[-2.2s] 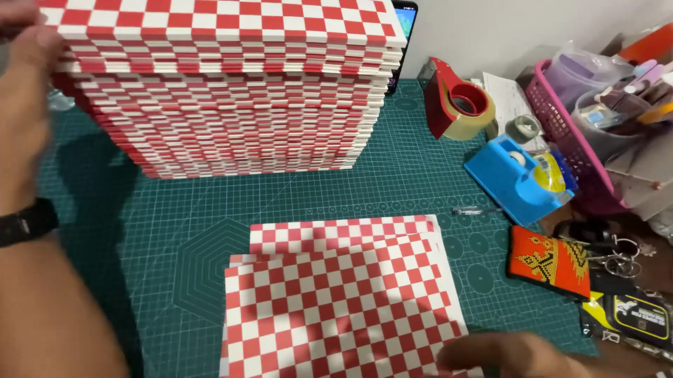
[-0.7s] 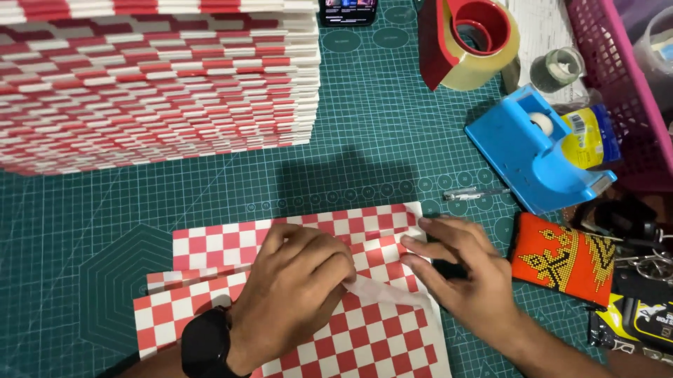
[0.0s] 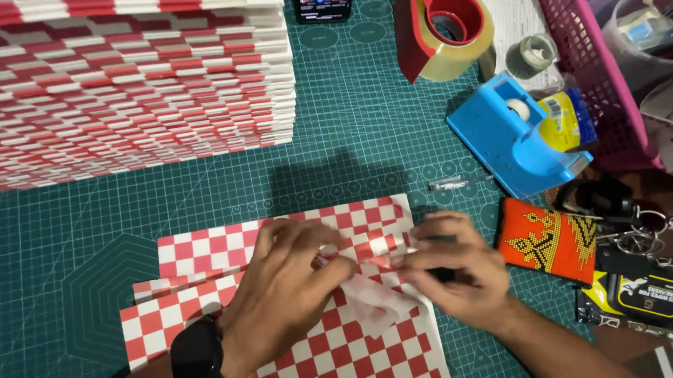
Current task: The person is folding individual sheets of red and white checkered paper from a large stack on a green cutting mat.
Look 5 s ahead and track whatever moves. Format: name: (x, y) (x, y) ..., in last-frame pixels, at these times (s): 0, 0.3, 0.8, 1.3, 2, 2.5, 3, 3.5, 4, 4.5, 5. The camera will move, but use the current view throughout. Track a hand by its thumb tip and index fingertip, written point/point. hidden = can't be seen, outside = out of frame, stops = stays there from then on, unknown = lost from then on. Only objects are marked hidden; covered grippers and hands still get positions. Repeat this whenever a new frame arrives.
red and white checkered paper sheets: (300, 334) (298, 330) (299, 329) (297, 328) (299, 318) (331, 321) (335, 319) (325, 307) (307, 308) (283, 253) (265, 283)
left hand: (335, 269)/(341, 273) (329, 272)/(342, 271) (326, 277)/(345, 268) (320, 277)/(345, 269) (328, 270)/(344, 267) (338, 262)/(351, 274) (344, 265)/(350, 275) (357, 300)/(342, 279) (317, 268)/(340, 270) (321, 225)/(324, 238) (345, 269)/(348, 260)
right hand: (408, 267)/(415, 256) (393, 264)/(404, 244) (392, 275)/(409, 246) (405, 263)/(423, 227) (391, 265)/(402, 233) (396, 273)/(406, 249) (397, 276)/(407, 250) (401, 272)/(411, 241) (398, 248)/(403, 221) unknown

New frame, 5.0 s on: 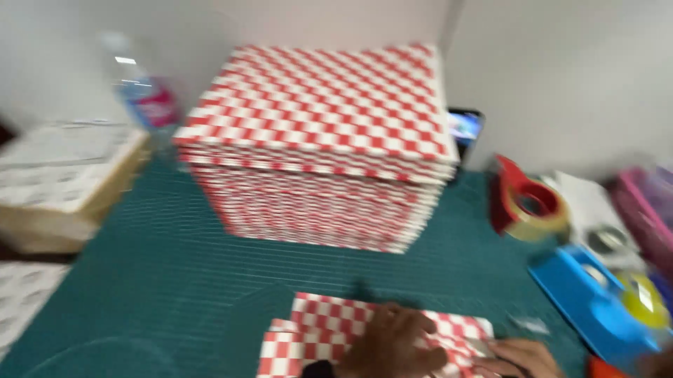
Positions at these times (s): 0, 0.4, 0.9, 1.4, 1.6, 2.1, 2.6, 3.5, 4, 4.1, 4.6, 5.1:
red and white checkered paper sheets: (352, 357) (387, 369) outside outside (439, 376) outside (439, 377) outside outside stops
left hand: (430, 366)/(435, 357) (425, 334)/(435, 351) (425, 353)/(427, 356) (429, 338)/(436, 354) (433, 335)/(438, 355) (433, 334)/(433, 357) (436, 342)/(437, 352) (427, 356)/(428, 356) (419, 354)/(433, 359) (418, 357)/(432, 358) (418, 362)/(435, 356) (427, 353)/(444, 357)
right hand: (500, 377)/(495, 346) (490, 366)/(498, 335) (480, 366)/(492, 331) (488, 369)/(498, 343) (501, 354)/(513, 327) (512, 358)/(515, 341) (506, 351)/(504, 334) (488, 355)/(492, 328) (500, 373)/(510, 339) (496, 367)/(515, 337) outside/(511, 352) (498, 377)/(515, 350)

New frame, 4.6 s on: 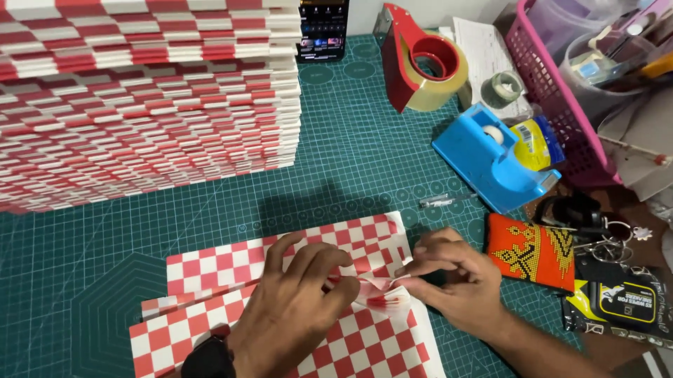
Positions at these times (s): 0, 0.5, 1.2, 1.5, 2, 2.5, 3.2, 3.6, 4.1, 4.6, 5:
left hand: (330, 294)/(345, 284) (336, 284)/(353, 284) (337, 283)/(345, 281) (331, 284)/(344, 281) (329, 281)/(345, 281) (329, 281)/(347, 278) (340, 280)/(336, 286) (323, 276)/(337, 289) (328, 280)/(343, 282) (322, 278)/(337, 284) (329, 278)/(341, 282)
right hand: (399, 291)/(418, 254) (409, 281)/(422, 249) (395, 264)/(398, 234) (410, 265)/(416, 241) (411, 268)/(413, 251) (412, 257)/(410, 242) (396, 258)/(397, 233) (409, 263)/(413, 236) (402, 286)/(414, 253) (396, 270)/(398, 238) (397, 263)/(400, 231)

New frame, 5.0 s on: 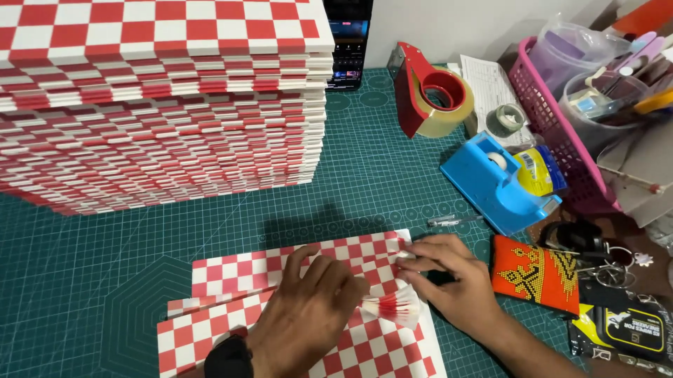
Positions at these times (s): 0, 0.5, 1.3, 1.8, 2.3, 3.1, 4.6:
left hand: (342, 287)/(353, 292) (341, 292)/(359, 287) (337, 305)/(360, 287) (331, 298)/(353, 288) (336, 303)/(357, 286) (343, 296)/(357, 291) (338, 293)/(352, 284)
right hand: (405, 278)/(409, 247) (411, 276)/(416, 249) (404, 293)/(412, 266) (407, 292)/(410, 268) (407, 291)/(411, 264) (401, 288)/(409, 260) (400, 287)/(406, 271)

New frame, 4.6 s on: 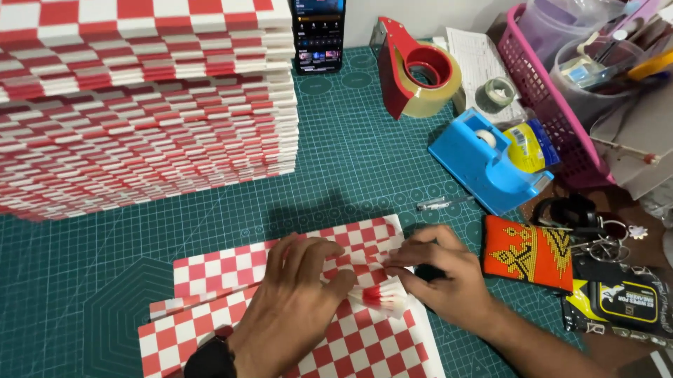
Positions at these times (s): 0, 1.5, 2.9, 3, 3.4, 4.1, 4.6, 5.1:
left hand: (326, 285)/(340, 275) (327, 276)/(333, 294) (327, 286)/(337, 287) (327, 289)/(344, 280) (323, 286)/(343, 281) (328, 285)/(337, 289) (334, 282)/(345, 279) (335, 274)/(333, 285)
right hand: (389, 276)/(394, 259) (390, 273)/(392, 240) (403, 270)/(411, 241) (393, 271)/(398, 233) (407, 263)/(410, 227) (396, 267)/(399, 233) (395, 267)/(398, 233) (405, 261)/(402, 232)

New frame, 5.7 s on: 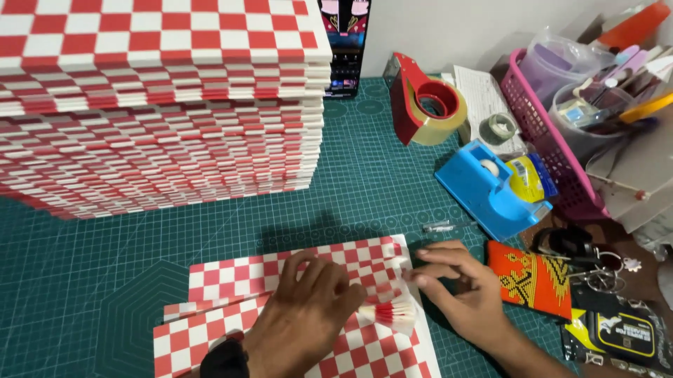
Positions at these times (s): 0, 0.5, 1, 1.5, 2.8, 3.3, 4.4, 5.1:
left hand: (331, 294)/(347, 300) (330, 292)/(348, 293) (329, 292)/(347, 299) (349, 296)/(349, 294) (338, 292)/(347, 303) (345, 293)/(362, 288) (341, 293)/(346, 303) (345, 300)/(350, 290)
right hand: (419, 280)/(418, 255) (406, 293)/(414, 261) (400, 286)/(403, 256) (397, 286)/(406, 246) (400, 285)/(401, 252) stops

